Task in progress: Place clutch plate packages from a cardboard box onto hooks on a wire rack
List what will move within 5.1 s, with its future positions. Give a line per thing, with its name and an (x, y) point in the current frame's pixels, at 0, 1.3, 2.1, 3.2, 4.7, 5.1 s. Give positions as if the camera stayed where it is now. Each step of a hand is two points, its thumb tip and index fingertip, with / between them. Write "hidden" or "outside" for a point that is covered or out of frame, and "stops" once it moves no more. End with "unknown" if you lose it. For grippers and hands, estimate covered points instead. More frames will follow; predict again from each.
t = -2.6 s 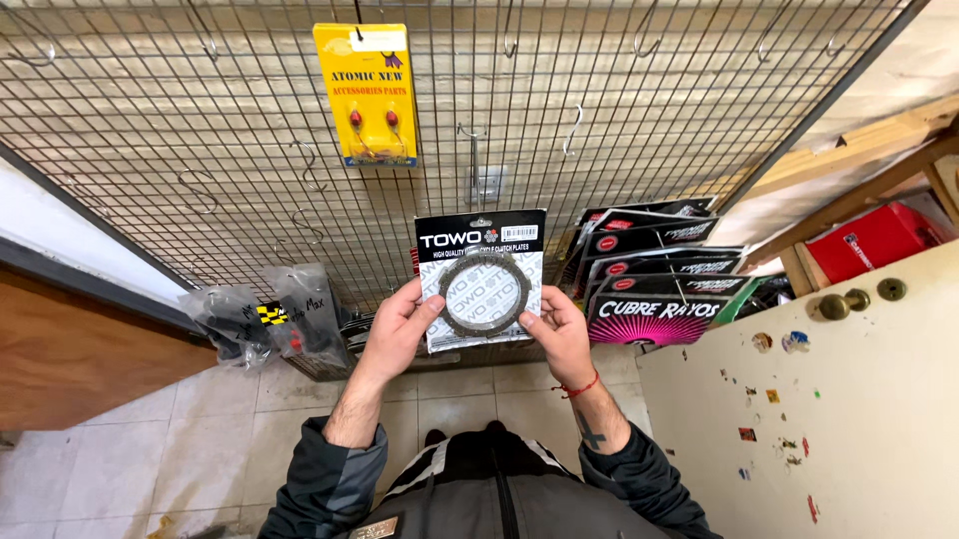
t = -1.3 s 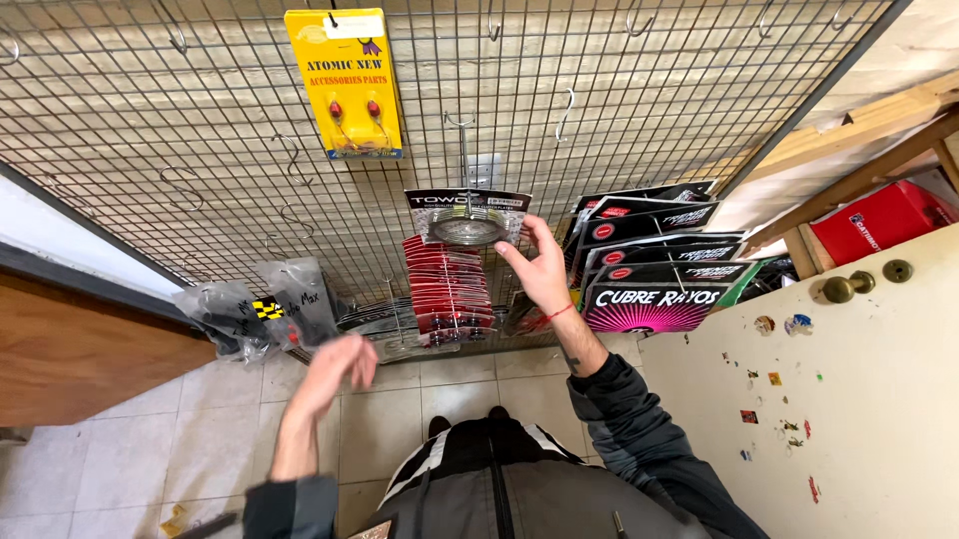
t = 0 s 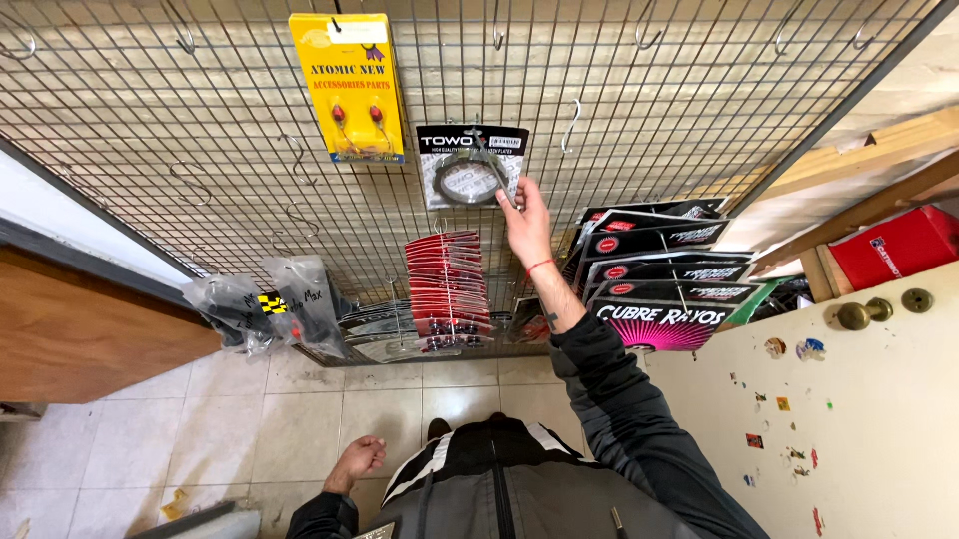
left hand: (389, 434)/(392, 441) (378, 377)/(380, 380) (417, 435)/(411, 429) outside outside outside
right hand: (500, 194)/(506, 180) (527, 388)/(526, 380) outside outside outside outside

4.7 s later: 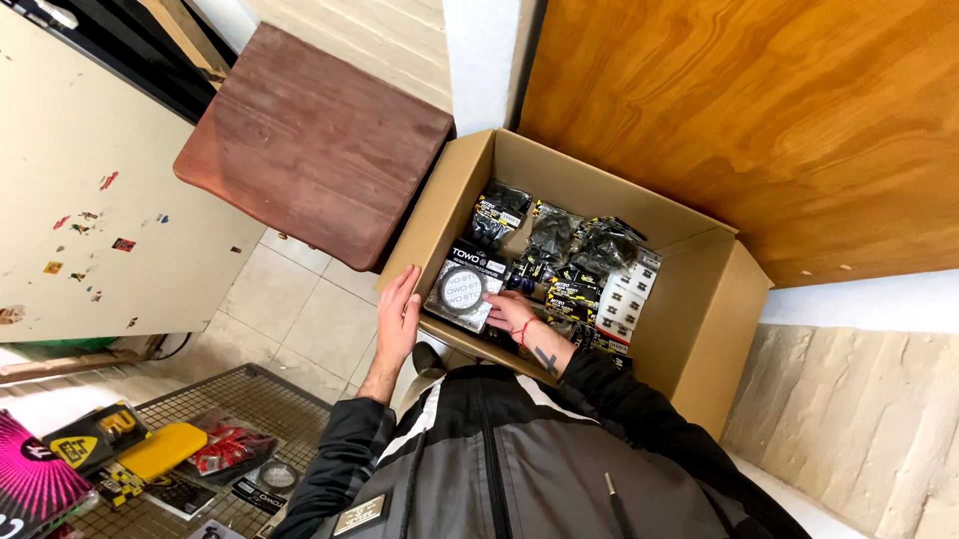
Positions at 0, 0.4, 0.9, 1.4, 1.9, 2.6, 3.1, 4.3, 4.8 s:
TOWO clutch plate package: (465, 286) (471, 280) (522, 244) (474, 243) (393, 273) (295, 304) (246, 318) (80, 433) outside
left hand: (416, 296)/(420, 268) (420, 296)/(424, 267) (420, 291)/(426, 266) (428, 285)/(426, 255) (377, 328)/(366, 305) (277, 361)/(274, 354) (220, 378)/(215, 366) (57, 510)/(33, 511) outside
right hand: (480, 291)/(492, 291) (472, 289)/(481, 284) (522, 270)/(532, 254) (504, 268)/(502, 254) (435, 307)/(428, 288) (343, 314)/(339, 306) (292, 325)/(288, 317) (100, 413)/(67, 405) outside

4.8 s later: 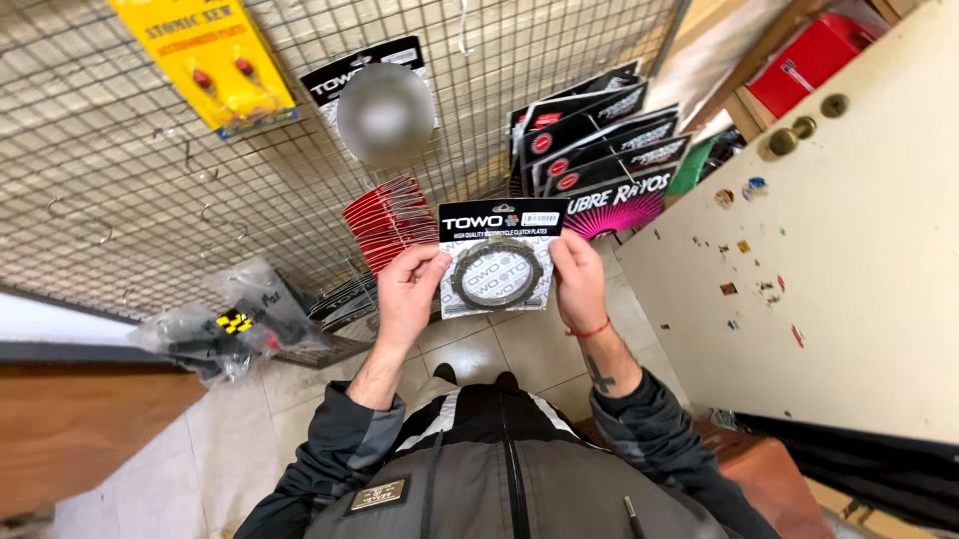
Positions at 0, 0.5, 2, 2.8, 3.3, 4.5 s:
TOWO clutch plate package: (498, 258) (476, 247) (418, 170) (397, 118) (398, 111) (391, 109)
left hand: (453, 255)/(455, 250) (398, 282)/(405, 266) (387, 413)/(394, 411) stops
right hand: (551, 238)/(539, 228) (511, 202)/(507, 192) (464, 173)/(461, 152) (444, 133)/(442, 117) (439, 117)/(451, 103) (506, 140)/(506, 113)

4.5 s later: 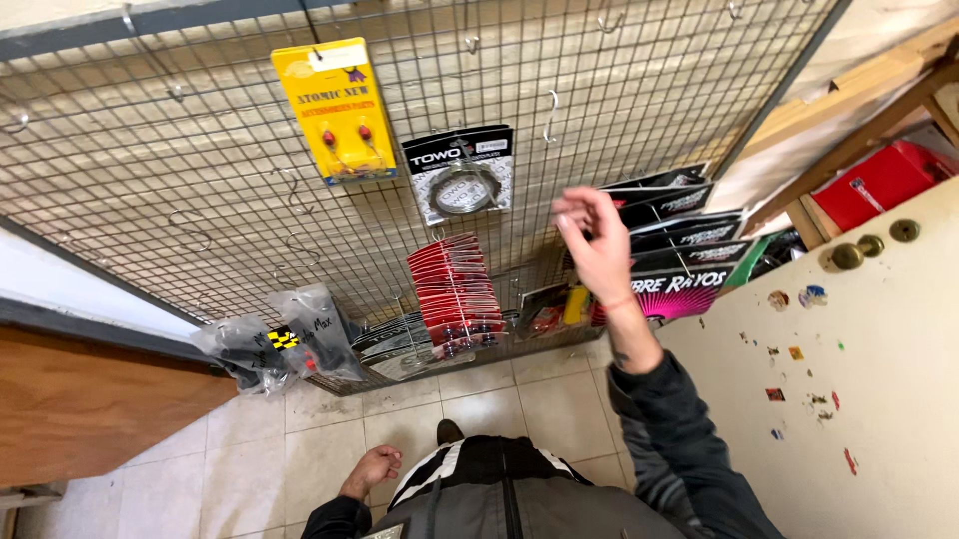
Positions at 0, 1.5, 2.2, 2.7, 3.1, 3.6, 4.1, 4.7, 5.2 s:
left hand: (403, 458)/(408, 453) (585, 433)/(583, 435) (552, 472)/(543, 472) outside outside outside outside stops
right hand: (562, 218)/(565, 194) outside outside outside outside outside outside outside outside

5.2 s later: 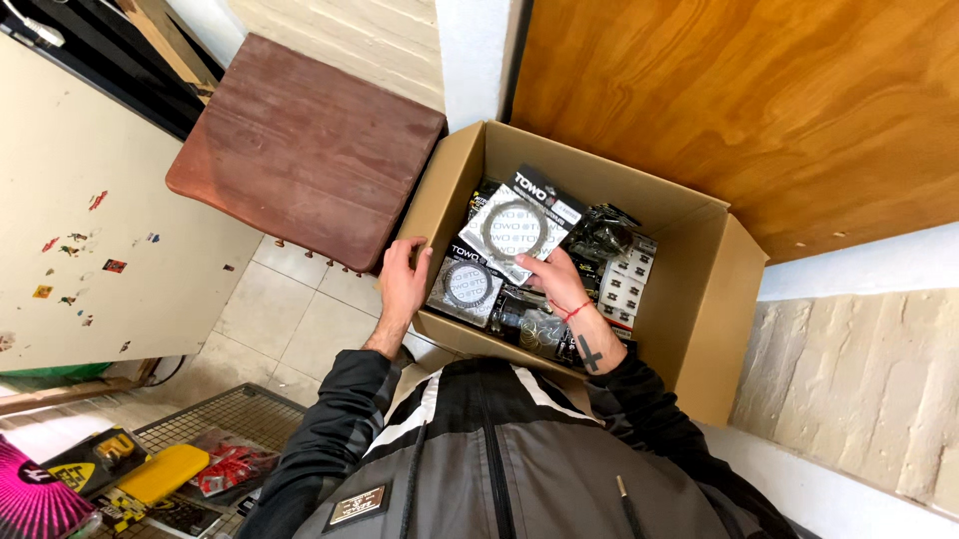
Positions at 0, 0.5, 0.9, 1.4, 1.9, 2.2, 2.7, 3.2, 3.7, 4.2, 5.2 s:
TOWO clutch plate package: (518, 226) (489, 232) (461, 238) (389, 260) (276, 263) (224, 274) (160, 284) (100, 320) outside outside outside
left hand: (430, 249)/(425, 241) (431, 249)/(427, 241) (397, 255)/(413, 253) (378, 296)/(376, 281) (281, 302)/(279, 292) (244, 317)/(240, 308) (192, 335)/(193, 325) (143, 371)/(142, 357) (165, 422)/(168, 410) (406, 486)/(399, 480) (406, 476)/(405, 470)
right hand: (517, 256)/(524, 244) (525, 259)/(512, 252) (506, 259)/(493, 259) (443, 277)/(435, 275) (354, 273)/(347, 261) (298, 283)/(290, 262) (236, 288)/(230, 271) (130, 256)/(128, 261) outside outside outside

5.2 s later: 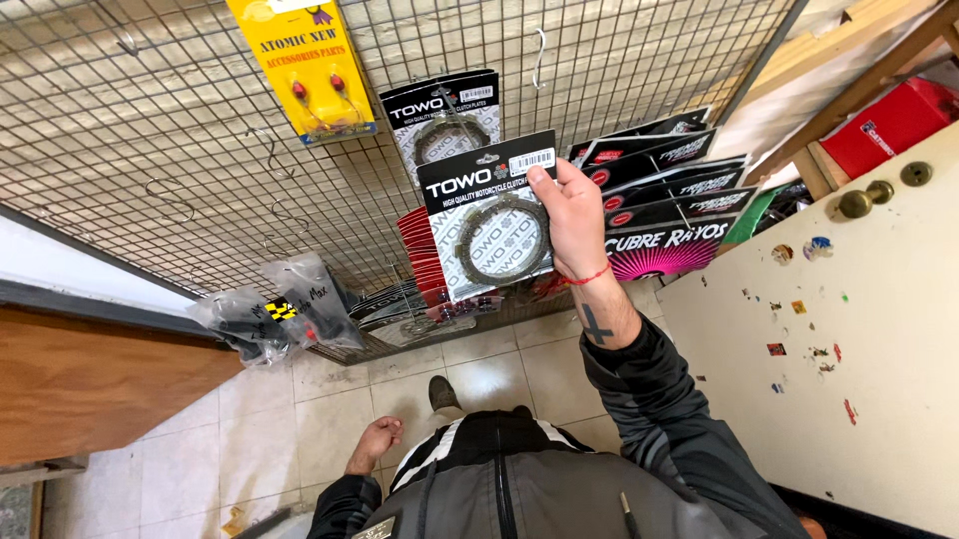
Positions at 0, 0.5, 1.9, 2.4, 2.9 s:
TOWO clutch plate package: (493, 219) (492, 218) (453, 136) (444, 136) (444, 136)
left hand: (405, 416)/(410, 417) (407, 411)/(413, 415) (406, 412)/(412, 414) (408, 408)/(415, 410) (419, 369)/(424, 374)
right hand: (533, 171)/(522, 164) (530, 168)/(520, 160) (498, 160)/(500, 152) (493, 162)/(528, 148) (601, 240)/(600, 240)

